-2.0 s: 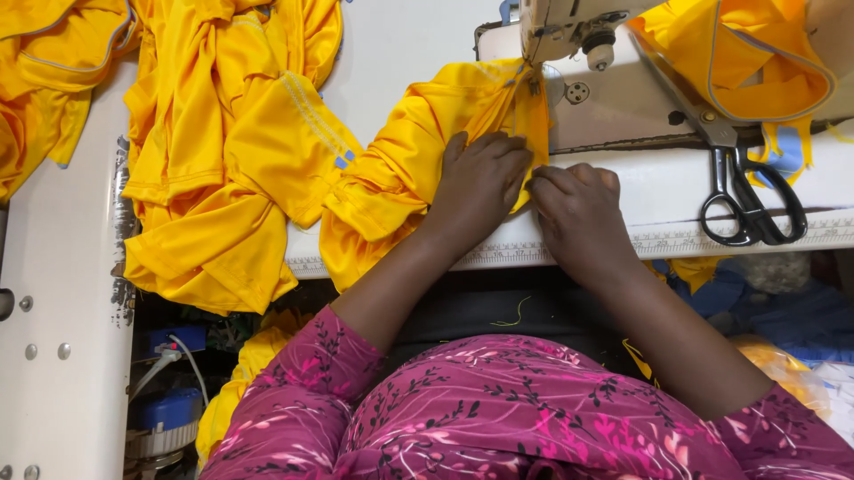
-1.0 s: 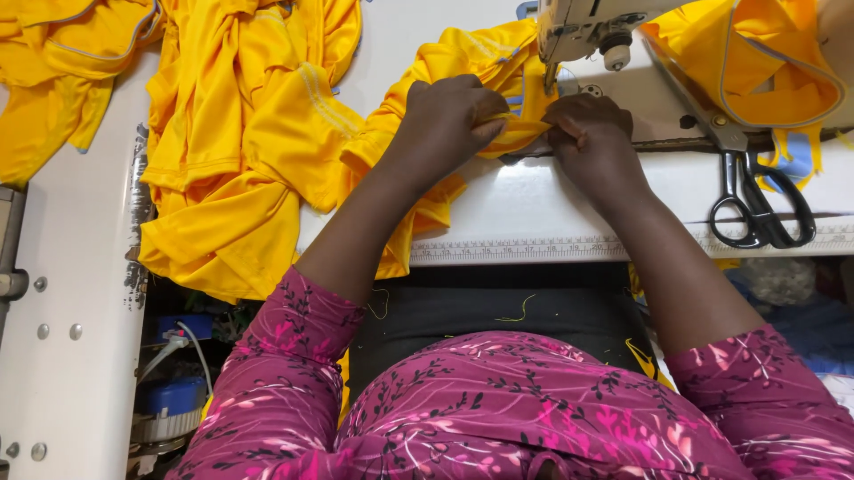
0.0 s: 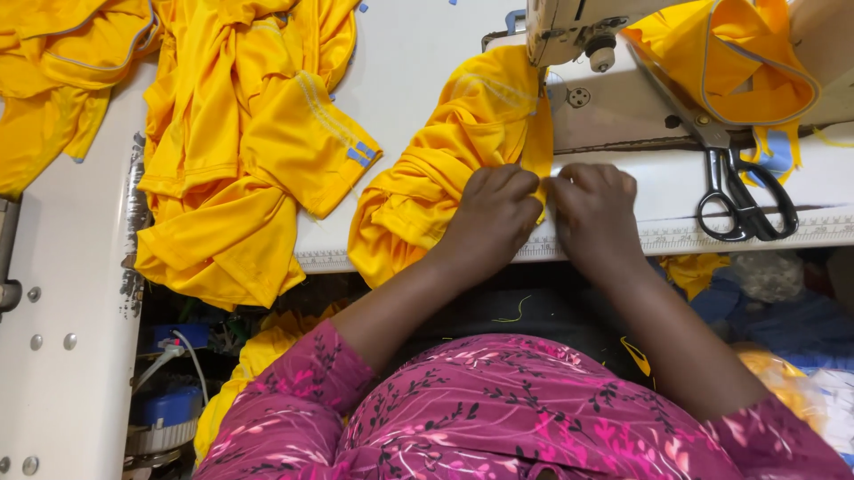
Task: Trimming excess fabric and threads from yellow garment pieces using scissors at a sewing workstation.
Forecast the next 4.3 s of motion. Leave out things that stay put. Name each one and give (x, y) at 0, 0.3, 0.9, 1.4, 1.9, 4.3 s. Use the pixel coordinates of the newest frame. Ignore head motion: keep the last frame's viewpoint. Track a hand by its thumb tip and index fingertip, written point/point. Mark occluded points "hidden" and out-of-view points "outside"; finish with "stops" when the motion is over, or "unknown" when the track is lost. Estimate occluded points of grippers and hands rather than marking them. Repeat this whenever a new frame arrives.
yellow jersey with blue-striped sleeves: (447, 153) (451, 144) (445, 121) (434, 104) (432, 110) (326, 188)
black-handled tailor's scissors: (721, 152) (721, 152) (721, 152) (721, 152) (721, 152) (704, 157)
left hand: (537, 212)/(530, 212) (533, 203)/(536, 198) (529, 162)/(538, 155) (519, 134)/(534, 113) (526, 131)/(537, 114) (431, 192)/(420, 173)
right hand: (559, 191)/(551, 192) (565, 188)/(554, 184) (564, 157)/(550, 154) (570, 137)/(546, 110) (623, 272)/(635, 283) (703, 229)/(703, 193)

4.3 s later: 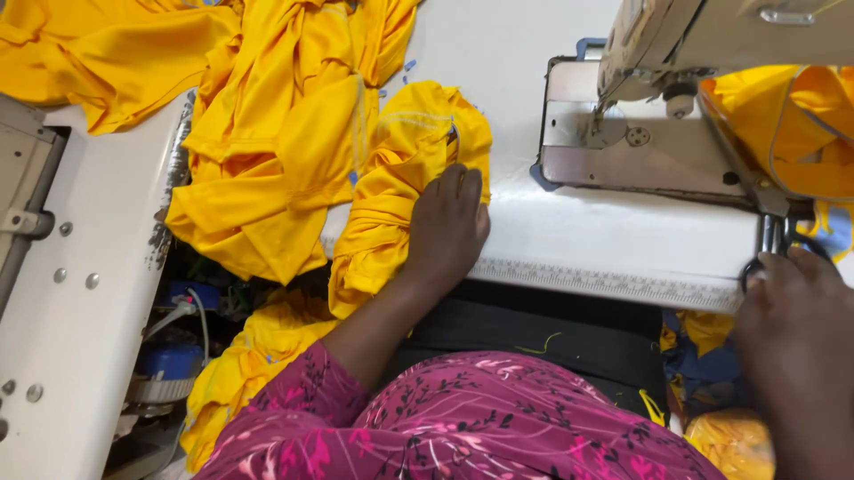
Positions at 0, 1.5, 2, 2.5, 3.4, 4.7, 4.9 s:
yellow jersey with blue-striped sleeves: (400, 187) (264, 418) (236, 443) stops
yellow jersey with blue-striped sleeves: hidden hidden hidden (287, 157) (623, 349) (507, 300) (494, 289)
left hand: (482, 202)/(477, 182) (279, 439)/(241, 415) (258, 241)/(249, 252) (299, 138)/(312, 134) (471, 300)/(485, 290) (393, 202)/(402, 180) (384, 203)/(381, 174)
right hand: (757, 293)/(764, 257) (676, 230)/(690, 215) (632, 308)/(640, 292) (636, 338)/(621, 326) (728, 333)/(762, 273) (573, 343)/(589, 312) (589, 295)/(603, 287)

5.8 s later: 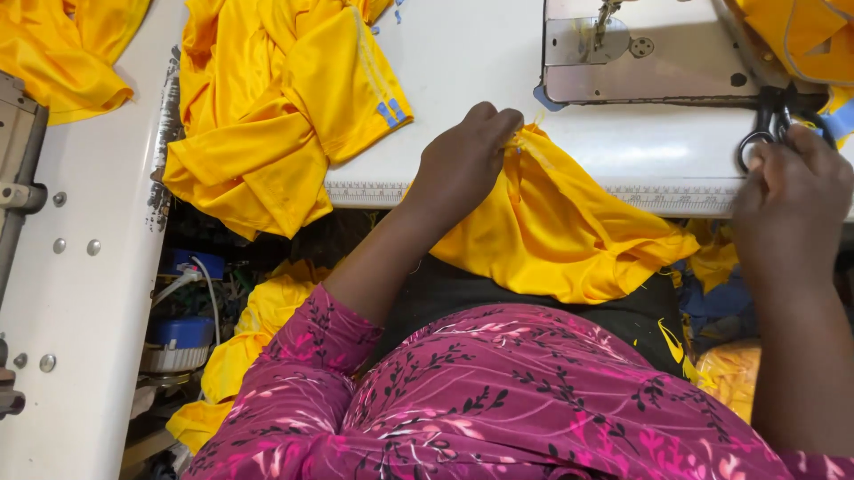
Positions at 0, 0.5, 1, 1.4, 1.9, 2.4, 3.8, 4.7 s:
yellow jersey with blue-striped sleeves: (560, 227) (551, 225) (548, 226) (547, 232) (545, 237) (553, 229) (544, 245) (544, 245)
black-handled tailor's scissors: (771, 93) (742, 170) (626, 257) (599, 250) (645, 161) (666, 107) (721, 130) (756, 79)
left hand: (500, 148)/(511, 134) (518, 140)/(533, 153) (522, 170)/(544, 137) (539, 190)/(555, 150) (542, 186)/(562, 151) (531, 156)/(527, 165) (552, 36)/(554, 14) outside
right hand: (756, 167)/(751, 153) (721, 220)/(736, 235) (620, 326)/(657, 325) (589, 309)/(626, 312) (586, 242)/(625, 218) (629, 185)/(647, 180) (720, 185)/(754, 213) (639, 109)/(645, 111)

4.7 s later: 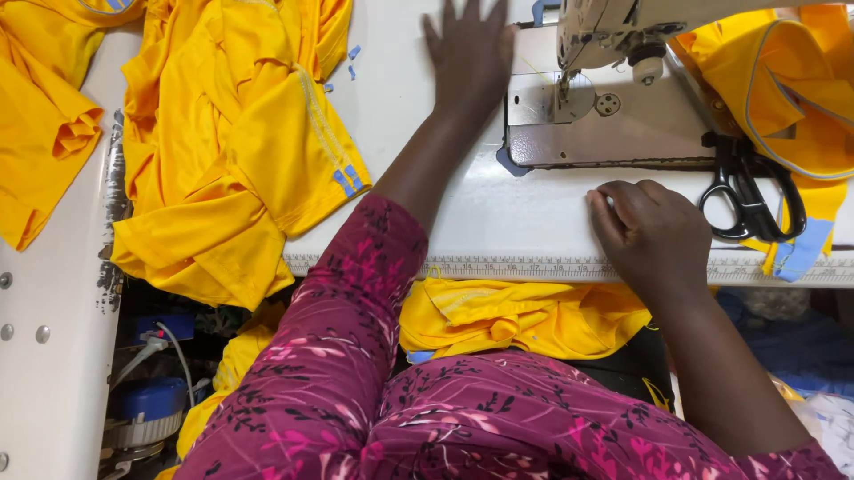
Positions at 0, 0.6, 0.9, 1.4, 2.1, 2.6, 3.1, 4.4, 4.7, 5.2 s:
yellow jersey with blue-striped sleeves: (520, 317) (520, 317) (520, 317) (475, 317) (565, 306) (494, 314) (520, 352) (510, 347) (489, 339) (445, 297)
left hand: (513, 43)/(502, 6) (509, 72)/(521, 71) (503, 83)/(520, 74) (488, 77)/(483, 69) (528, 321)/(527, 292) (407, 262)/(416, 243) (383, 286)/(391, 288) (470, 320)/(466, 288) (407, 292)/(405, 284) (440, 161)/(432, 155)
right hand: (597, 192)/(604, 194) (543, 117)/(583, 45) (521, 139)/(511, 103) (501, 322)/(496, 310) (608, 248)/(606, 268) (566, 402)/(599, 384) (602, 366)/(621, 354) (599, 358)/(610, 346) (551, 332)/(558, 316) (554, 281)/(557, 253)

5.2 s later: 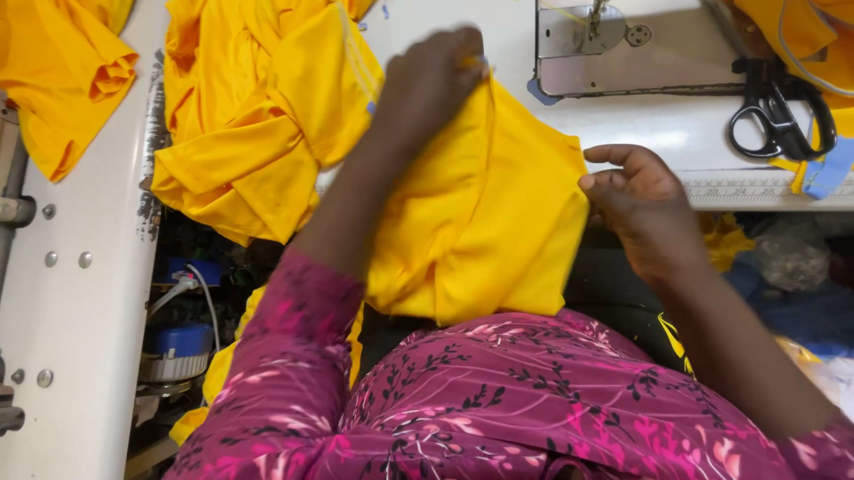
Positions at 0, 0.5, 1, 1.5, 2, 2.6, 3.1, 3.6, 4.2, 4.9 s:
yellow jersey with blue-striped sleeves: (480, 213) (495, 212) (465, 197) (465, 197) (465, 197) (465, 197) (465, 197) (465, 197) (489, 210) (618, 308)
black-handled tailor's scissors: (757, 72) (757, 72) (757, 72) (713, 147) (685, 233) (673, 229) (672, 226) (743, 113) (748, 93) (748, 93)
left hand: (481, 73)/(474, 68) (502, 108)/(513, 100) (578, 180)/(516, 109) (582, 191)/(511, 108) (578, 193)/(511, 112) (581, 195)/(511, 110) (586, 196)/(527, 96) (589, 209)/(609, 192) (512, 213)/(516, 184) (537, 236)/(557, 214)
right hand: (591, 185)/(593, 162) (594, 209)/(584, 159) (692, 152)/(695, 143) (706, 238)/(742, 242) (675, 316)/(753, 298) (656, 305)/(731, 307) (669, 289)/(706, 306) (743, 178)/(766, 175) (588, 217)/(526, 254) (692, 249)/(687, 270)

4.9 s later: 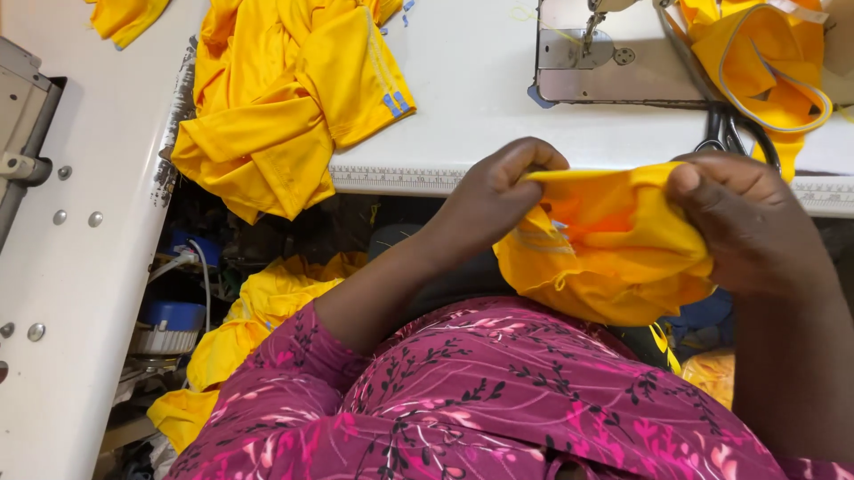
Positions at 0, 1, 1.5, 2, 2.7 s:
yellow jersey with blue-striped sleeves: (607, 247) (590, 214) (541, 138) stops
yellow collar band with grey piping: (767, 69) (767, 69) (773, 27) (772, 53) (571, 128)
left hand: (539, 183)/(557, 165) (521, 99)/(509, 112) (504, 109)/(496, 78) (608, 158)/(615, 71) (538, 120)/(552, 122)
right hand: (670, 177)/(666, 205) (698, 201)/(685, 210) (757, 47)/(750, 56) outside (563, 171)/(584, 146)

